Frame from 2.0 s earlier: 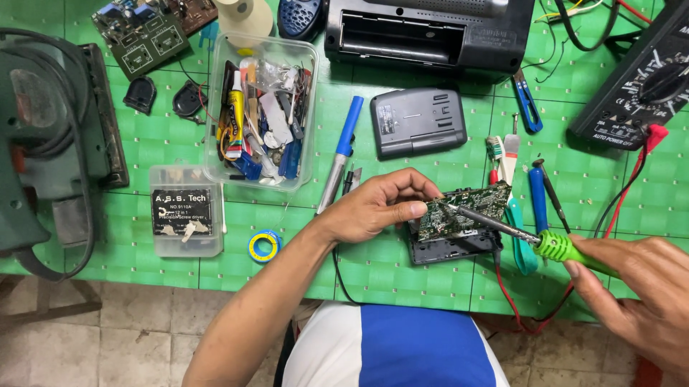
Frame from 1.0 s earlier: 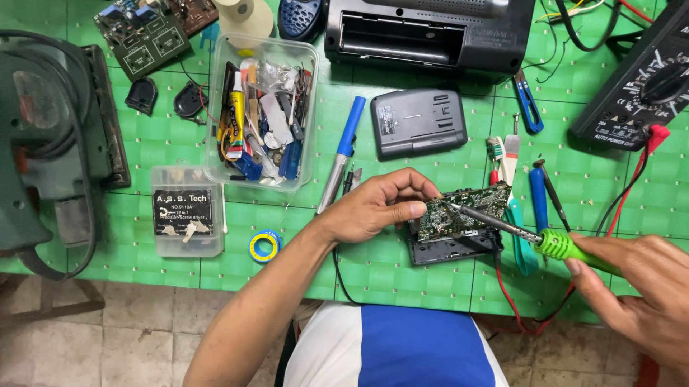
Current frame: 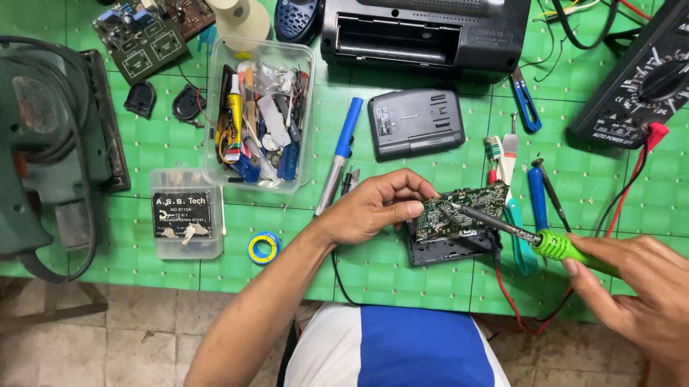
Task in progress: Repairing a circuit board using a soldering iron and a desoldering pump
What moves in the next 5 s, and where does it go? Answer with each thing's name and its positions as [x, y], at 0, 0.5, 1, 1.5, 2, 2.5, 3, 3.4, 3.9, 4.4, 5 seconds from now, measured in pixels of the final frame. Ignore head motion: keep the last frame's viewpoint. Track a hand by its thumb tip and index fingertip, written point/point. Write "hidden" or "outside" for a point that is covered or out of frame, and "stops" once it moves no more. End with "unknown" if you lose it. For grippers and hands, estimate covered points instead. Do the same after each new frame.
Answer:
green-handled soldering iron: [547, 243] [546, 247] [541, 255] [530, 259] [521, 260] [517, 257] [514, 255] [514, 255] [512, 256] [510, 255] [519, 261]
right hand: [566, 261]/[574, 239] [563, 260]/[571, 242] [561, 266]/[566, 254] [546, 268]/[553, 261] [535, 271]/[544, 265] [531, 269]/[539, 262] [524, 267]/[535, 259] [525, 266]/[534, 260] [523, 268]/[533, 261] [519, 268]/[532, 262] [531, 272]/[542, 267]

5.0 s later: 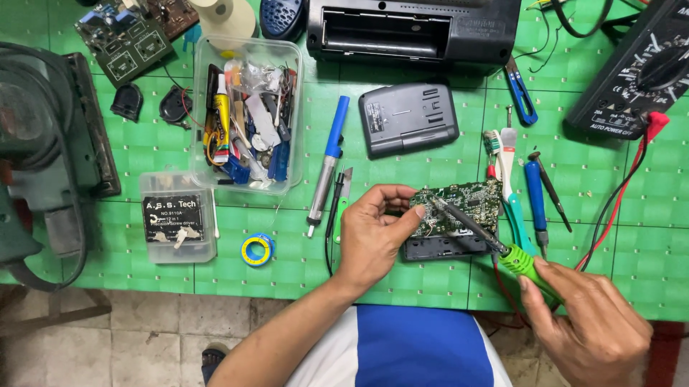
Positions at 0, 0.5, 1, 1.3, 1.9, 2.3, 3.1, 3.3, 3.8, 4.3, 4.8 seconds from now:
green-handled soldering iron: [515, 259] [514, 261] [512, 261] [510, 260] [509, 258] [508, 257] [519, 258] [526, 260] [526, 265] [519, 277] [511, 274]
green circuit board with attached black casing: [452, 215] [453, 215] [454, 215] [454, 216] [455, 215] [455, 215] [454, 215] [460, 219] [463, 226] stops
left hand: [423, 208]/[414, 196] [423, 209]/[415, 195] [424, 207]/[418, 193] [423, 207]/[417, 191] [424, 207]/[418, 191] [424, 208]/[419, 190] [426, 211]/[419, 191] [431, 223]/[433, 194] [425, 238]/[434, 213] [425, 243]/[431, 217] [427, 245]/[431, 218]
right hand: [527, 270]/[538, 265] [525, 270]/[536, 265] [524, 271]/[535, 266] [523, 270]/[535, 265] [519, 272]/[531, 264] [519, 269]/[531, 263] [532, 269]/[544, 267] [538, 269]/[551, 261] [538, 277]/[549, 267] [534, 290]/[540, 274] [526, 285]/[530, 270]

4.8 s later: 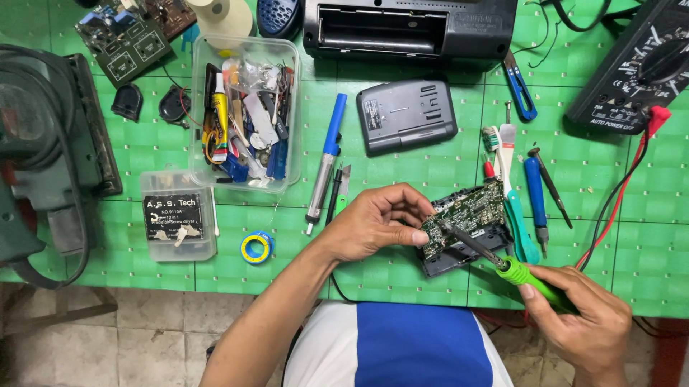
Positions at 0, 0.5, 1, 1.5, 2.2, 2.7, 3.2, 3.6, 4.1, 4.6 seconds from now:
green-handled soldering iron: [511, 270] [520, 267] [514, 267] [521, 269] [542, 273] [562, 269] [584, 250] [594, 245] [588, 242] [576, 240]
green circuit board with attached black casing: [462, 224] [462, 221] [462, 220] [461, 220] [458, 243] [461, 243] [455, 246] [449, 254] stops
left hand: [426, 242]/[430, 215] [426, 227]/[426, 205] [426, 215]/[419, 203] [424, 214]/[422, 202] [433, 209]/[438, 202] [439, 212]/[435, 201] [442, 213]/[444, 202] [444, 217]/[449, 211] stops
right hand: [526, 281]/[530, 266] [534, 278]/[543, 265] [528, 277]/[534, 268] [535, 276]/[541, 268] [557, 282]/[565, 272] [577, 284]/[584, 263] [609, 276]/[608, 242] [621, 270]/[615, 236] [615, 264]/[606, 230] [601, 261]/[596, 229]

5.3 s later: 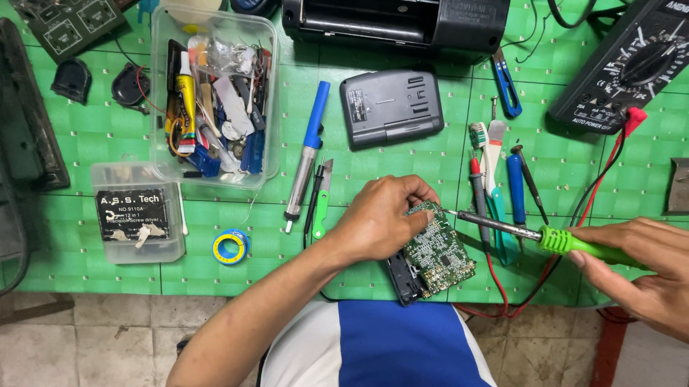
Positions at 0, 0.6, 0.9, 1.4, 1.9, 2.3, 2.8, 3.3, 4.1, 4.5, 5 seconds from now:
green-handled soldering iron: [553, 239] [559, 240] [565, 246] [560, 247] [553, 248] stops
right hand: [576, 259]/[570, 229] [583, 260]/[578, 230] [587, 267]/[582, 236] [580, 267]/[578, 239] [572, 267]/[569, 238] stops

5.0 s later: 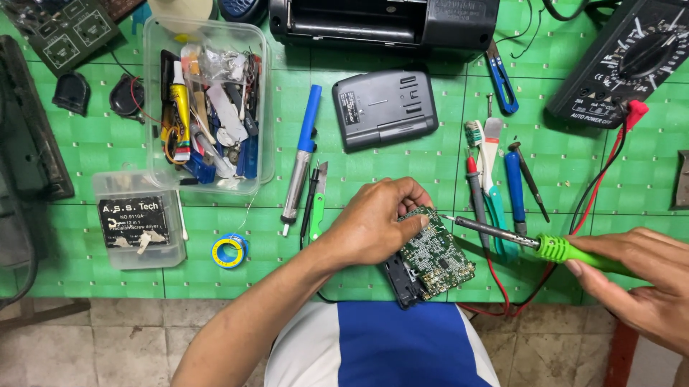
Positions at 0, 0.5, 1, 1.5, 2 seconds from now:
green-handled soldering iron: [551, 248] [549, 250] [550, 247] [546, 247] [576, 245]
right hand: [572, 269]/[568, 239] [570, 272]/[566, 239] [570, 267]/[567, 235] [567, 267]/[564, 237] [599, 266]/[597, 240]

